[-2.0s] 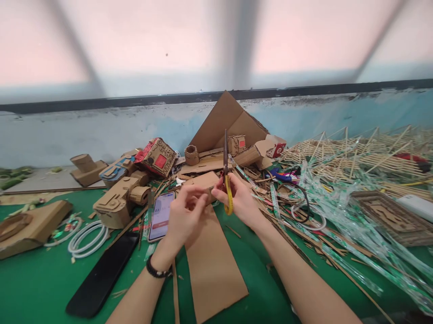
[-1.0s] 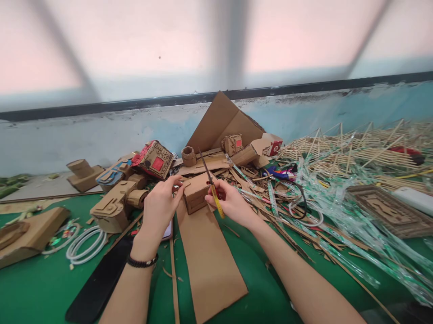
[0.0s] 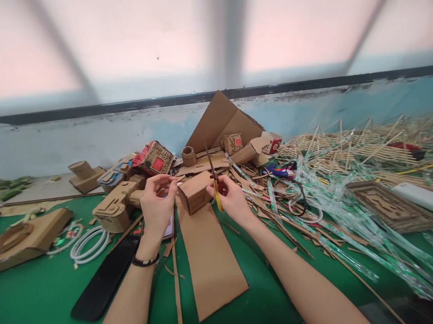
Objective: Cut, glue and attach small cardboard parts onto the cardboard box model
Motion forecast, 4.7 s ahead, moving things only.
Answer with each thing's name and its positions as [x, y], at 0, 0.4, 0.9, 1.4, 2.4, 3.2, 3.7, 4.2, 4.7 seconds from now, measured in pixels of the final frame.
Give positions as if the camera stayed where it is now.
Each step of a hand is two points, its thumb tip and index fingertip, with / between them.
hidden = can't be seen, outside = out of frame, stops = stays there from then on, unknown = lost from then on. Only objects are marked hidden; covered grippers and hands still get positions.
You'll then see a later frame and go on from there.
scissors with red and yellow handles: [216, 180] [228, 172] [221, 181] [220, 186] [222, 177] [219, 173] [217, 182] [210, 187] [206, 192]
small cardboard piece: [169, 184] [194, 185] [207, 189] [208, 188] [207, 188] [205, 189] [202, 191] [186, 186] [177, 185]
left hand: [177, 181]/[170, 178] [190, 186]/[190, 185] [204, 193]/[204, 195] [205, 193]/[204, 195] [210, 197]/[203, 183] [205, 199]/[201, 189] [201, 191]/[197, 189] [189, 187]/[185, 182] [181, 187]/[175, 182]
right hand: [207, 189]/[212, 187] [210, 189]/[216, 184] [204, 198]/[213, 186] [206, 197]/[215, 187] [207, 195]/[216, 186] [206, 194]/[211, 185] [202, 199]/[210, 193] [200, 201]/[209, 190] [201, 206]/[208, 195]

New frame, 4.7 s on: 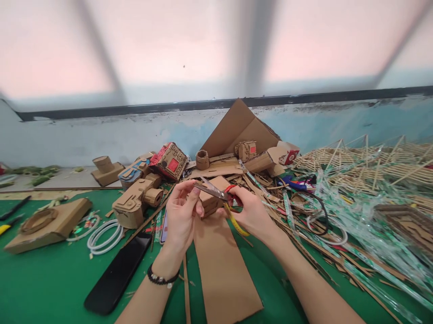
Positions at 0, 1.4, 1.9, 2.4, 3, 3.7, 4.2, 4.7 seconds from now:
scissors with red and yellow handles: [225, 197] [224, 198] [224, 199] [225, 198] [254, 182] [267, 194] stops
small cardboard piece: [198, 186] [198, 189] [197, 189] [199, 187] [179, 178] [205, 190] [212, 195] [197, 190]
left hand: [203, 189]/[196, 183] [204, 191]/[198, 186] [204, 191]/[195, 192] [204, 190]/[197, 187] [184, 181]/[177, 172] [211, 193]/[202, 180] [192, 186]/[190, 179] [203, 200]/[193, 173]
right hand: [217, 211]/[224, 200] [216, 210]/[224, 202] [216, 210]/[225, 204] [219, 205]/[231, 207] [254, 194]/[262, 192] [216, 202]/[206, 186] [214, 195]/[211, 192] [201, 189]/[202, 192]

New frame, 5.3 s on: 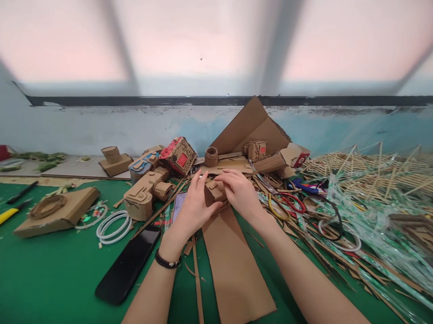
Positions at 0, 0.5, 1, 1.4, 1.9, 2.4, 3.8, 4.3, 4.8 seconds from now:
left hand: [219, 202]/[210, 172] [217, 201]/[208, 172] [216, 200]/[207, 170] [199, 175]/[187, 165] [242, 206]/[248, 208] [246, 208]/[243, 214] [224, 198]/[232, 192] [191, 184]/[193, 178] [164, 172]/[172, 173]
right hand: [225, 182]/[214, 181] [222, 187]/[211, 187] [225, 189]/[213, 185] [280, 173]/[275, 164] [293, 175]/[290, 185] [267, 219]/[259, 212] unknown

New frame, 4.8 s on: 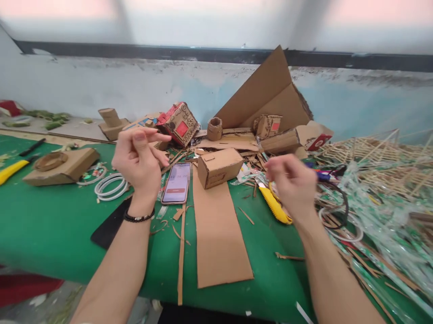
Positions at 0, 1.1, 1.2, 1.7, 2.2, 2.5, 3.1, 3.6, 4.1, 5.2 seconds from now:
scissors with red and yellow handles: [282, 177] [282, 177] [282, 177] [282, 177] [282, 177] [281, 177] [298, 166] [299, 165] [291, 163] [277, 168]
yellow utility knife: [273, 203] [273, 203] [273, 203] [291, 194] [307, 172] [263, 197] stops
clear plastic wrapper strip: hidden hidden hidden hidden hidden hidden hidden [263, 161] [234, 174] [246, 177]
left hand: [140, 129]/[155, 134] [165, 134]/[163, 130] [177, 141]/[179, 137] [223, 174]/[224, 166] [240, 191]/[247, 186] [242, 196]/[252, 191] [240, 193]/[249, 193] [246, 182]/[244, 175] [228, 163]/[222, 172] [260, 167]/[248, 169]
right hand: [271, 161]/[264, 167] [254, 168]/[249, 169] [263, 177]/[264, 170] [280, 188]/[279, 171] [300, 159]/[300, 153] [275, 192]/[280, 192] [307, 164]/[305, 166] [350, 147]/[333, 159] [351, 146]/[332, 158] [325, 149]/[309, 162]

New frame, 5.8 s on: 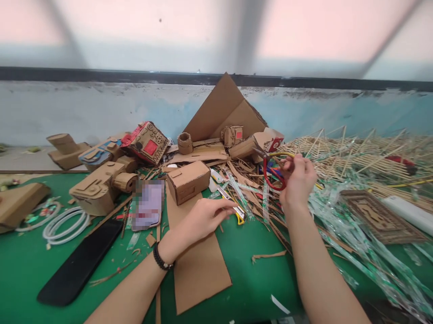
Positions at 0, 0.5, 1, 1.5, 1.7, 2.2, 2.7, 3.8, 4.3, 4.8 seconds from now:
scissors with red and yellow handles: [271, 166] [263, 169] [259, 199] stops
left hand: [232, 211]/[240, 210] [240, 218]/[245, 203] [217, 207]/[234, 210] [204, 191]/[215, 190] [216, 200]/[222, 200] [195, 200]/[216, 194] [190, 186]/[198, 186] [135, 175]/[140, 171] [137, 176]/[142, 172] [132, 177]/[136, 174]
right hand: [299, 155]/[293, 163] [292, 155]/[283, 166] [248, 170]/[246, 172] [241, 193]/[238, 184] [223, 187]/[219, 182] [247, 171]/[243, 167] [216, 199]/[216, 195] [151, 238]/[157, 233] [152, 242]/[153, 238] [149, 244]/[143, 246]

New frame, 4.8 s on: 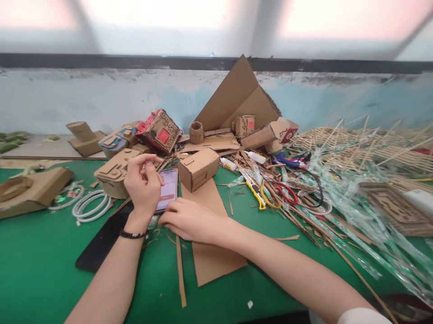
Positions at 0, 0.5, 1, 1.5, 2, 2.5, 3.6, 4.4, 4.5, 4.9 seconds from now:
scissors with red and yellow handles: [271, 187] [271, 187] [271, 187] [271, 187] [264, 182] [270, 185] [285, 145] [232, 182] [232, 182] [229, 185]
small cardboard offcut: hidden [229, 177] [223, 187] [225, 193] [213, 183] [215, 184] [217, 186] [202, 178] stops
left hand: [152, 160]/[155, 157] [218, 187]/[218, 180] [223, 189]/[219, 188] [226, 189]/[221, 192] [216, 181]/[210, 185] [216, 182]/[212, 184] [219, 185]/[216, 186] [206, 174]/[200, 177] [206, 175]/[200, 177] [210, 177]/[203, 179]
right hand: [168, 223]/[163, 225] [231, 179]/[230, 176] [226, 190]/[223, 187] [226, 195]/[234, 206] [264, 182]/[264, 186] [276, 190]/[279, 188] [290, 148]/[289, 155] [228, 195]/[234, 182] [228, 194]/[233, 183] [226, 198]/[230, 185]

